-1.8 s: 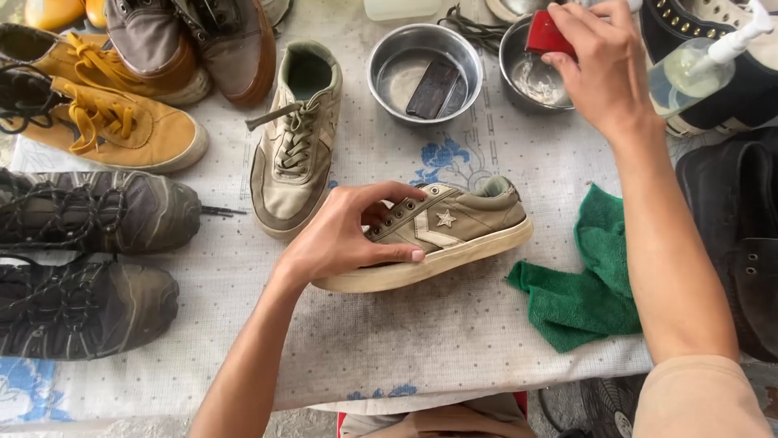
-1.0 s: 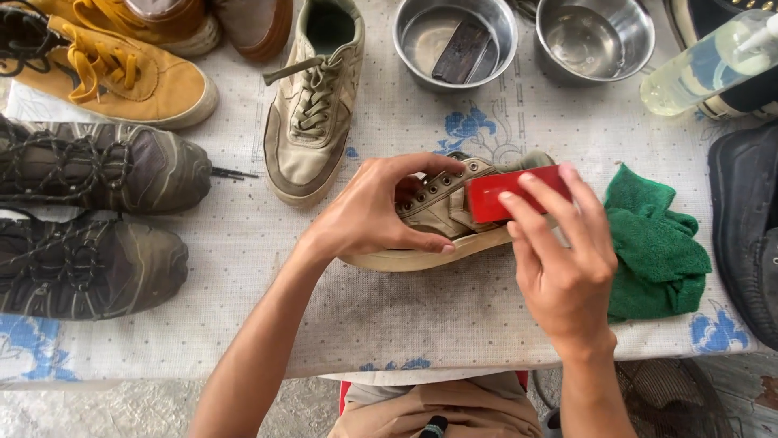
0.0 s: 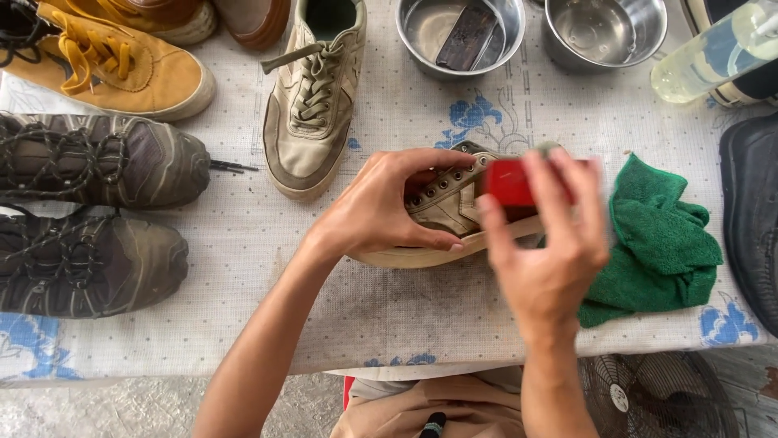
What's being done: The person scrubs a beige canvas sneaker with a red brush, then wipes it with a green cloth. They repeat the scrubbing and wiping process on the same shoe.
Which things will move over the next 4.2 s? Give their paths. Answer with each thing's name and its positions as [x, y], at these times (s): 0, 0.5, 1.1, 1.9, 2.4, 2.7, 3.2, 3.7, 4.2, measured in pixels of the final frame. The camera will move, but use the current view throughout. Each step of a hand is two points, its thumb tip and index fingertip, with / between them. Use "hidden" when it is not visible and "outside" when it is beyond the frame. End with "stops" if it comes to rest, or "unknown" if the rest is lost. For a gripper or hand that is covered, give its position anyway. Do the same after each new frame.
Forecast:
red brush: [532, 183] [527, 183] [556, 161] [529, 183] [523, 181] [530, 173] [558, 172] [562, 191] [570, 193]
left hand: [460, 252]/[471, 157] [458, 253]/[476, 157] [463, 250]/[477, 145] [463, 254]/[483, 142] [461, 247]/[483, 135] [463, 249]/[482, 135] [465, 249]/[483, 135] [464, 250]/[489, 141] [464, 246]/[490, 150]
right hand: [481, 200]/[530, 156] [473, 205]/[516, 161] [498, 177]/[551, 137] [475, 209]/[518, 156] [467, 211]/[520, 156] [472, 202]/[530, 149] [497, 194]/[551, 147] [501, 203]/[549, 165] [510, 202]/[563, 160]

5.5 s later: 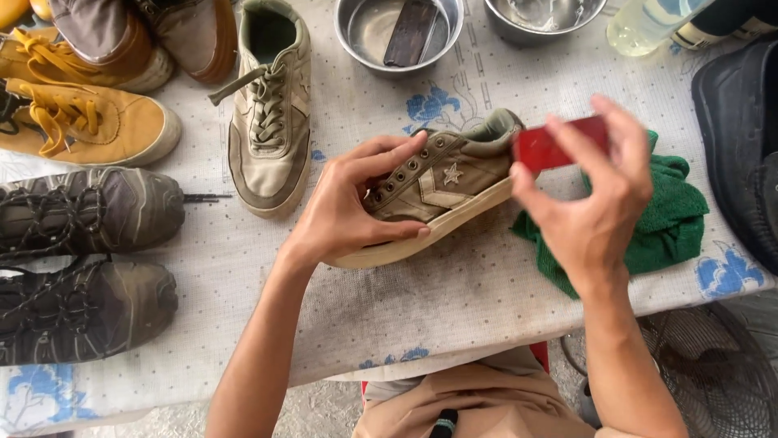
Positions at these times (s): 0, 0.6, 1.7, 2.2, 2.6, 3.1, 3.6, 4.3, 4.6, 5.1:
red brush: [560, 142] [488, 148] [510, 151] [524, 150] [550, 122] [543, 112] [557, 115] [524, 142] [541, 125] [531, 114]
left hand: [432, 232]/[428, 134] [428, 234]/[427, 135] [433, 243]/[441, 143] [430, 245]/[448, 149] [434, 237]/[441, 137] [430, 223]/[430, 125] stops
right hand: [515, 163]/[552, 126] [433, 169]/[476, 126] [455, 181]/[495, 123] [479, 183]/[502, 134] [511, 149]/[542, 103] [503, 144]/[529, 98] [513, 143]/[538, 104] [489, 187]/[502, 131] [514, 162]/[528, 115] [506, 155]/[521, 106]

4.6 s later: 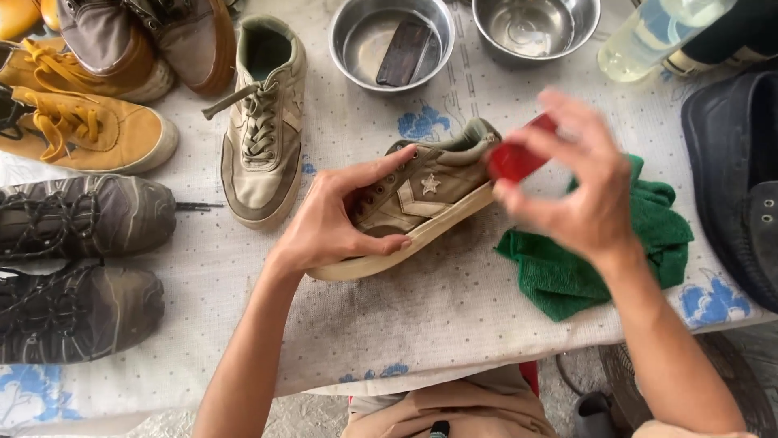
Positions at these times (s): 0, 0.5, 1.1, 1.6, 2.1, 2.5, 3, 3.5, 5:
red brush: [525, 148] [514, 137] [520, 112] [530, 125] [531, 132] [528, 133] [519, 141] [528, 132] [487, 179]
right hand: [498, 184]/[513, 138] [490, 176]/[506, 129] [499, 140]/[511, 98] [513, 165]/[524, 107] [508, 161]/[521, 124] [507, 162]/[515, 122] [516, 174]/[512, 126] [513, 176]/[517, 122] [444, 210]/[465, 162]

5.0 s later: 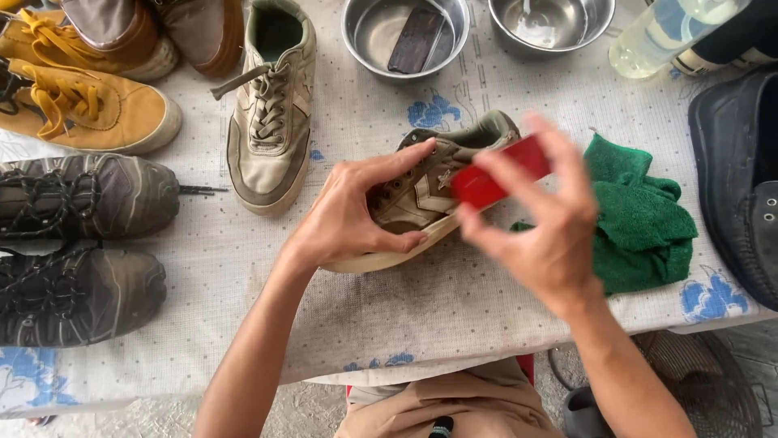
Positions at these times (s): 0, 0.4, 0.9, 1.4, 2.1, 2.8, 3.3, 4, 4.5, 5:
beige canvas sneaker without laces: [419, 198] [422, 196] [421, 195] [424, 199] [448, 249] [461, 243] [425, 250] [412, 251] [414, 250] [429, 266]
red brush: [502, 172] [518, 163] [513, 163] [498, 181] [547, 196] [608, 264] [488, 208] [459, 208] [448, 198] [426, 205]
left hand: [422, 238]/[433, 137] [424, 237]/[435, 138] [424, 236]/[433, 135] [431, 240]/[435, 139] [447, 276]/[495, 214] [478, 319]/[464, 199] [480, 316]/[396, 198] [473, 298]/[364, 201] [474, 298]/[346, 202] [468, 318]/[378, 192]
right hand: [458, 201]/[481, 153] [466, 186]/[502, 146] [468, 189]/[495, 152] [446, 206]/[481, 163] [541, 221]/[554, 171] [620, 321]/[638, 234] [449, 258]/[473, 191] [415, 243]/[442, 194] [414, 249]/[430, 189] [444, 256]/[405, 223]

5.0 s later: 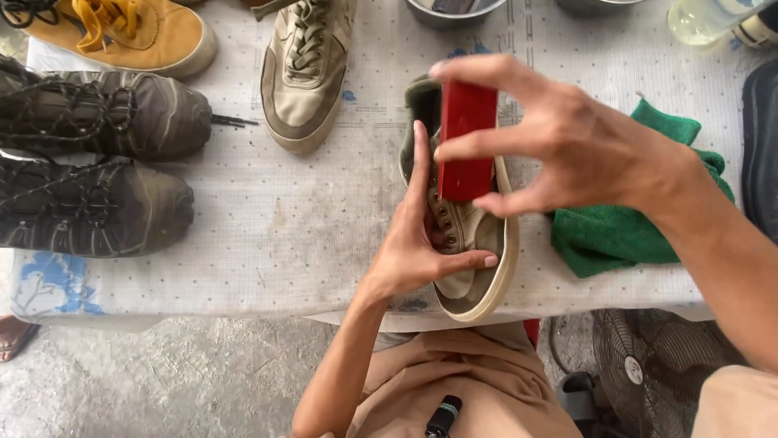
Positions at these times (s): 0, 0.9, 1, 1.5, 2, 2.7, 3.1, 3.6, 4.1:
beige canvas sneaker without laces: [462, 204] [466, 211] [466, 211] [463, 208] [467, 211] [446, 206] [446, 205] [442, 205] [439, 205]
red brush: [468, 137] [470, 146] [478, 147] [491, 145] [501, 157] [469, 150] [479, 122] [484, 148] [484, 172]
left hand: [497, 259]/[417, 125] [498, 263]/[436, 128] [498, 268]/[436, 130] [494, 266]/[434, 129] [494, 276]/[439, 141] [484, 251]/[416, 127] [473, 252]/[416, 129] stops
right hand: [478, 196]/[445, 153] [472, 210]/[439, 168] [480, 207]/[450, 164] [498, 205]/[465, 165] [514, 222]/[476, 176] [477, 218]/[449, 165] [479, 189]/[458, 126] [483, 216]/[457, 158] [488, 238]/[457, 179]

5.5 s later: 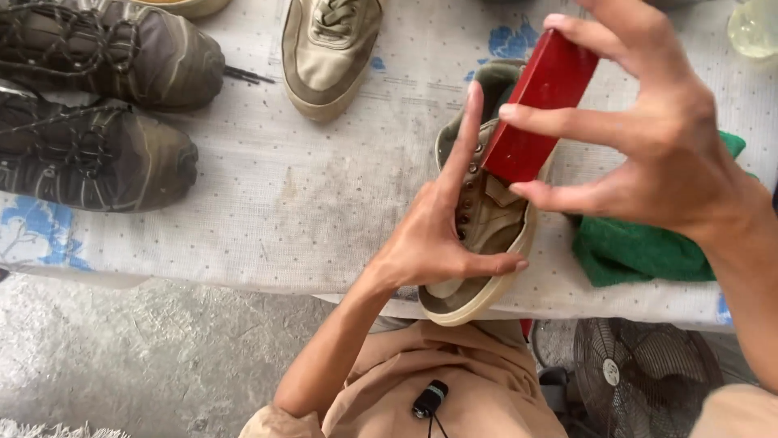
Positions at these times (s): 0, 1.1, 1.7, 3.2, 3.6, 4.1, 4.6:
red brush: [540, 107] [535, 157] [545, 171] [542, 152] [584, 95] [582, 111] [558, 116]
left hand: [532, 258]/[472, 90] [534, 269]/[489, 101] [500, 304]/[508, 93] [510, 277]/[483, 67] [513, 265]/[481, 82] [512, 258]/[490, 87] [519, 260]/[505, 96]
right hand: [513, 177]/[517, 108] [524, 225]/[510, 174] [525, 234]/[523, 183] [524, 214]/[519, 164] [547, 155]/[575, 78] [546, 170]/[565, 99] [510, 168]/[538, 102]

